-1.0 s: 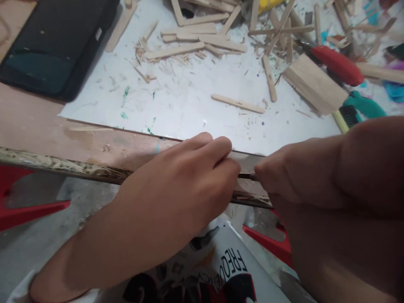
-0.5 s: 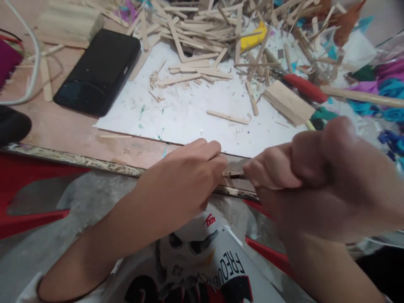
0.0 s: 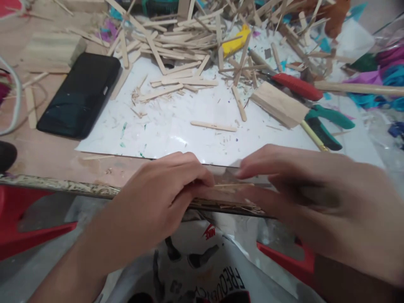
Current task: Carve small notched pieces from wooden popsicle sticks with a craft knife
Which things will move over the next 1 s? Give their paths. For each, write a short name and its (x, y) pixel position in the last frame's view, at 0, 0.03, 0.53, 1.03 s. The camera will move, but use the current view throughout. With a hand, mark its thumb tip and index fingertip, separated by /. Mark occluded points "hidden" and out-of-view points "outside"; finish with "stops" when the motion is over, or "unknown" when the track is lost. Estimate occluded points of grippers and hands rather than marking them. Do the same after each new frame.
wooden-handled craft knife: (311, 194) (304, 196) (277, 181) (279, 177)
left hand: (195, 181)/(207, 194) (195, 180)/(207, 194) (196, 182)/(211, 192) (210, 184)/(216, 188)
right hand: (234, 197)/(234, 191) (234, 197)/(234, 191) (228, 176)/(224, 193) (220, 183)/(231, 188)

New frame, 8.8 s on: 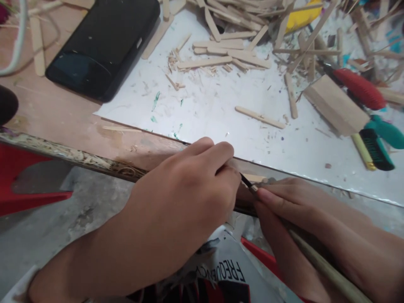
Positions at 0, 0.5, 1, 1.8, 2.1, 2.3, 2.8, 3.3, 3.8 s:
wooden-handled craft knife: hidden hidden hidden (324, 163) (328, 159) (338, 157) (387, 166) hidden (375, 60)
notched wooden popsicle stick: (252, 178) (251, 176) (252, 178) (249, 179) (248, 178) (249, 178) (240, 178) (274, 113) (275, 26)
left hand: (220, 177)/(227, 188) (209, 180)/(227, 188) (221, 174)/(224, 188) (219, 173)/(224, 190) (221, 174)/(226, 189) (222, 174)/(225, 188) (216, 174)/(233, 178) (238, 152)/(248, 159) (271, 35)/(250, 32)

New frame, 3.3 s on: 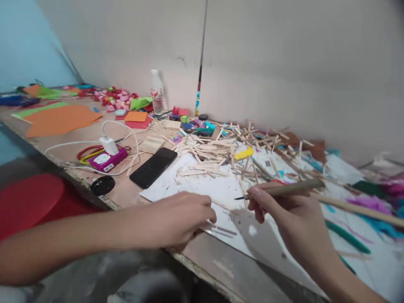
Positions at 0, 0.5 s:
wooden-handled craft knife: (281, 190) (255, 186)
notched wooden popsicle stick: (218, 205) (213, 170)
left hand: (201, 225)/(208, 232) (211, 174)/(206, 170)
right hand: (248, 190)/(250, 203) (235, 179)/(231, 186)

